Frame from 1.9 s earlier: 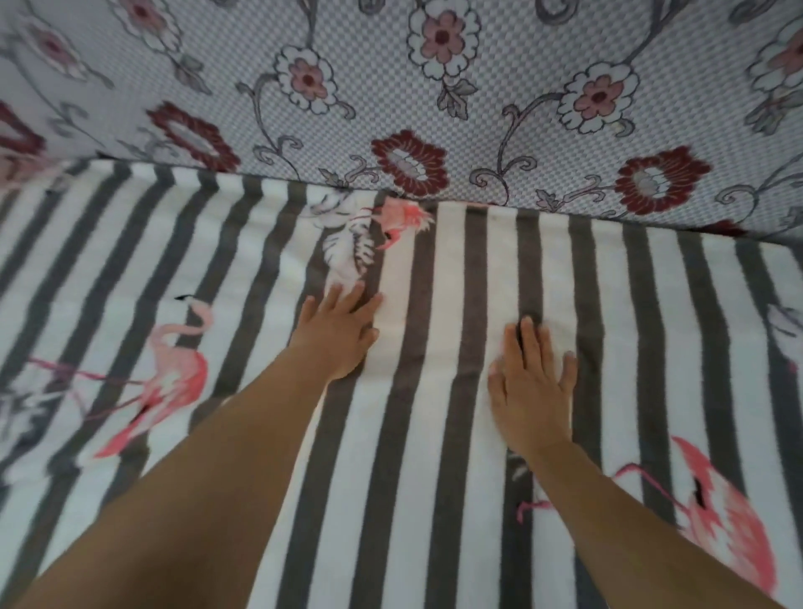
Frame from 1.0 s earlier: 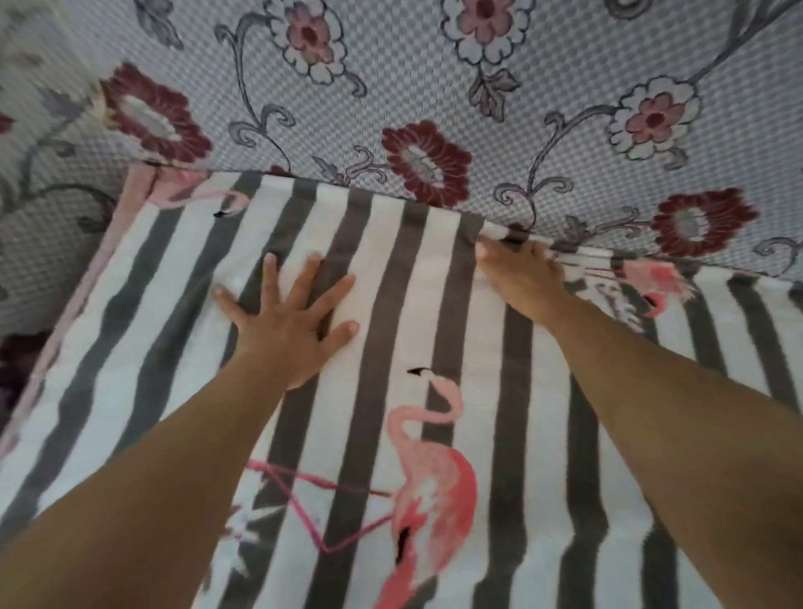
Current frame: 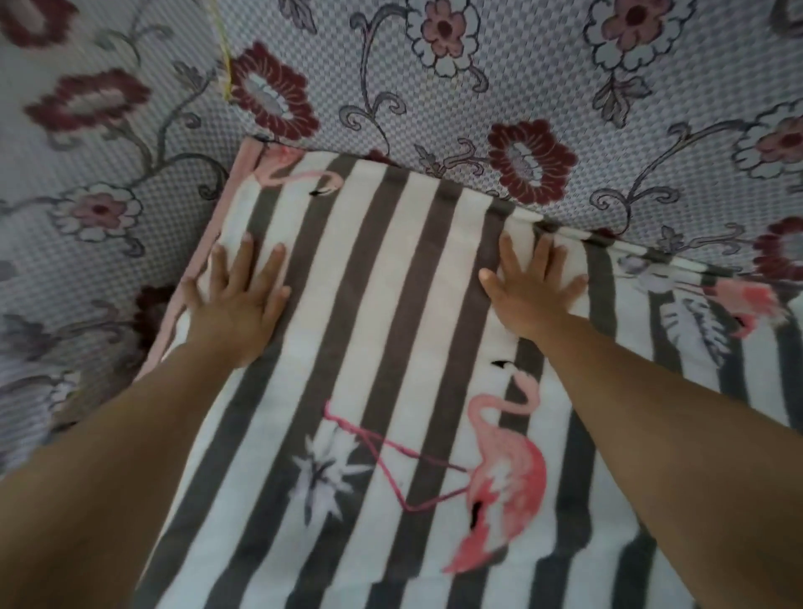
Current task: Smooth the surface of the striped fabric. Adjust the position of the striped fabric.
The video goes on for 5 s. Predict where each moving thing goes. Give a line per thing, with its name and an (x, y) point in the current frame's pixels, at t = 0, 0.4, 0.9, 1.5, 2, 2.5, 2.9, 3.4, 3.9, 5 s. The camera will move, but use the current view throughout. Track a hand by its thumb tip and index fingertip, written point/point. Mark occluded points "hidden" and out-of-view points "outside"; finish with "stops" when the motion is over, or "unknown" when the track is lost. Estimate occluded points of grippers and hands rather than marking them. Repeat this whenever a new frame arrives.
striped flamingo blanket: (502, 439) (552, 492) outside outside outside outside outside outside outside outside
left hand: (280, 285)/(276, 247) (200, 561)/(201, 487) outside outside outside outside outside outside outside outside
right hand: (483, 269)/(506, 235) (374, 595)/(365, 517) outside outside outside outside outside outside outside outside

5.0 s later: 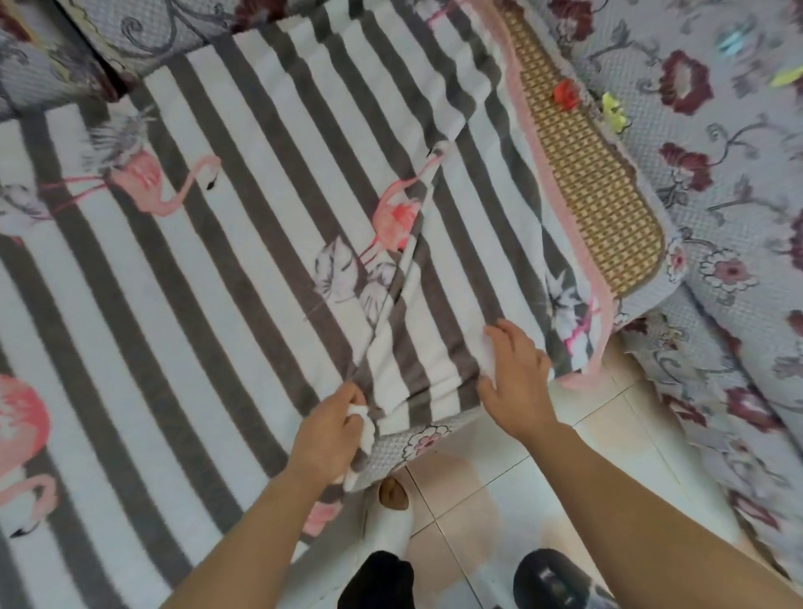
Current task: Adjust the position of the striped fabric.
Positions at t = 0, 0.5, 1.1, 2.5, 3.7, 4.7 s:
striped flamingo blanket: (238, 289) (286, 268) (288, 243) (381, 274) (277, 258) (277, 258)
yellow paper scrap: (614, 112) (614, 112) (614, 112) (614, 112) (614, 112) (630, 103)
left hand: (353, 411)/(364, 410) (430, 412)/(441, 375) (479, 417)/(467, 361) (588, 452)/(585, 414) (561, 228)/(564, 209) (586, 90)/(589, 89)
right hand: (485, 377)/(488, 330) (556, 322)/(565, 293) (583, 334)/(601, 325) (687, 300)/(691, 288) (658, 176)/(645, 173) (642, 109)/(622, 93)

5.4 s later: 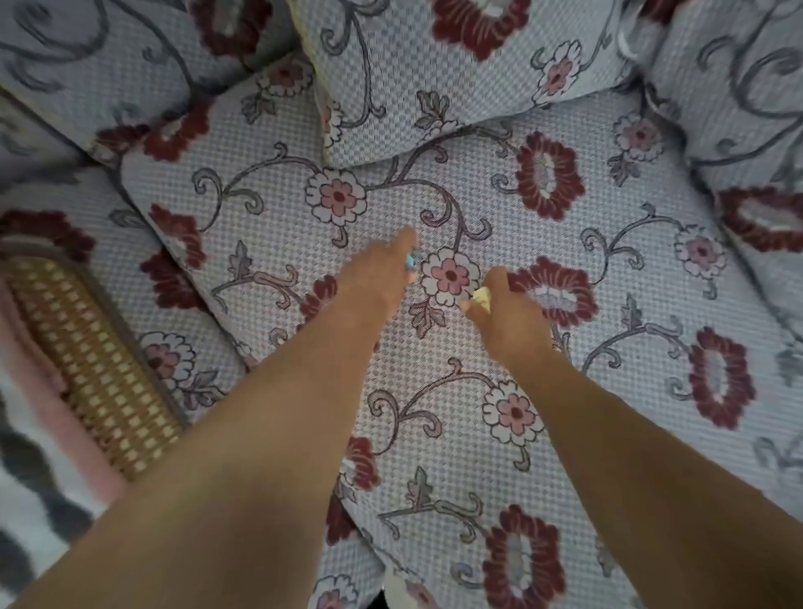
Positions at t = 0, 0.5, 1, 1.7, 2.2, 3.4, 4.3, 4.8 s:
striped flamingo blanket: (38, 465) (38, 465) (38, 465) (38, 465) (38, 465) (38, 465) outside outside
yellow paper scrap: (482, 299) (370, 269) hidden hidden outside hidden hidden hidden
blue paper scrap: (410, 261) hidden hidden hidden outside hidden hidden hidden
left hand: (397, 273)/(412, 240) (229, 278)/(235, 290) outside outside outside outside (26, 348)/outside outside
right hand: (466, 300)/(489, 285) (359, 271)/(371, 275) outside outside outside outside outside outside

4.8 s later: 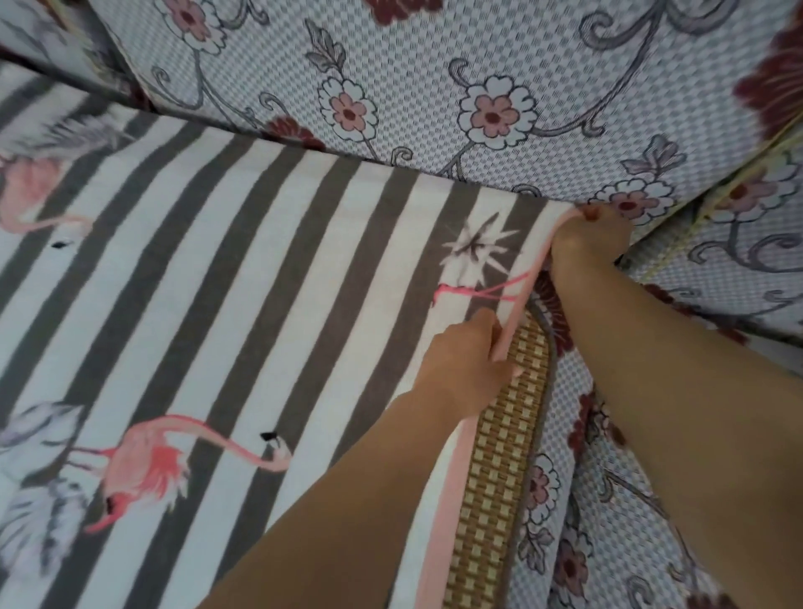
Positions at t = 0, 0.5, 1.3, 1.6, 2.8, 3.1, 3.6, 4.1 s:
striped flamingo blanket: (226, 339) (235, 349) (227, 340) (201, 353) (78, 455) outside hidden outside
left hand: (518, 366)/(494, 345) (517, 385)/(510, 353) (505, 470)/(517, 424) (460, 511)/(455, 484) outside outside unknown
right hand: (578, 222)/(568, 213) (482, 220)/(477, 191) (551, 272)/(585, 248) (474, 281)/(495, 240) outside outside outside outside

